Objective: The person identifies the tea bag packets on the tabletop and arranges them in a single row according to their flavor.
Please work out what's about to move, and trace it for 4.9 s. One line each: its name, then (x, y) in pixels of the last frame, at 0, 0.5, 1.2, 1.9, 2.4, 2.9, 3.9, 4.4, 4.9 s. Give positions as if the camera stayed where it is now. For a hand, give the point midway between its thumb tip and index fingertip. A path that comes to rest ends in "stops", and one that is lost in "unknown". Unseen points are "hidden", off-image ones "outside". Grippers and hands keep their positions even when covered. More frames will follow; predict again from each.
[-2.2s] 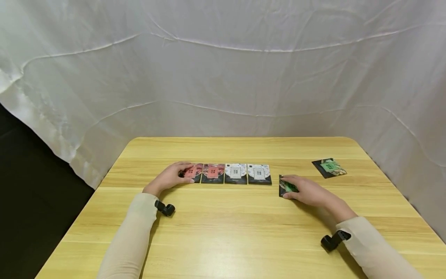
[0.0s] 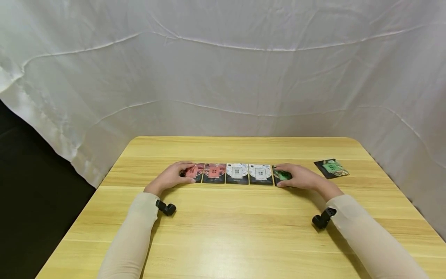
right hand: (276, 175) (280, 171) (295, 164) (311, 162) (319, 161) (321, 162) (320, 167) (321, 164) (316, 166)

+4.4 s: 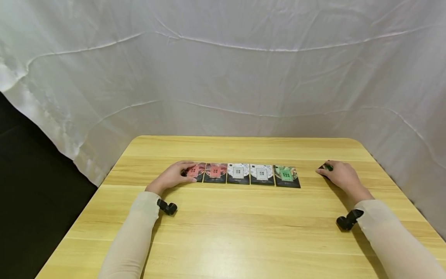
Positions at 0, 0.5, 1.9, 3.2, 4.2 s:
green and black tea bag packet: (331, 170) (326, 169) (314, 175) (311, 177) (311, 177)
right hand: (322, 165) (318, 166) (305, 173) stops

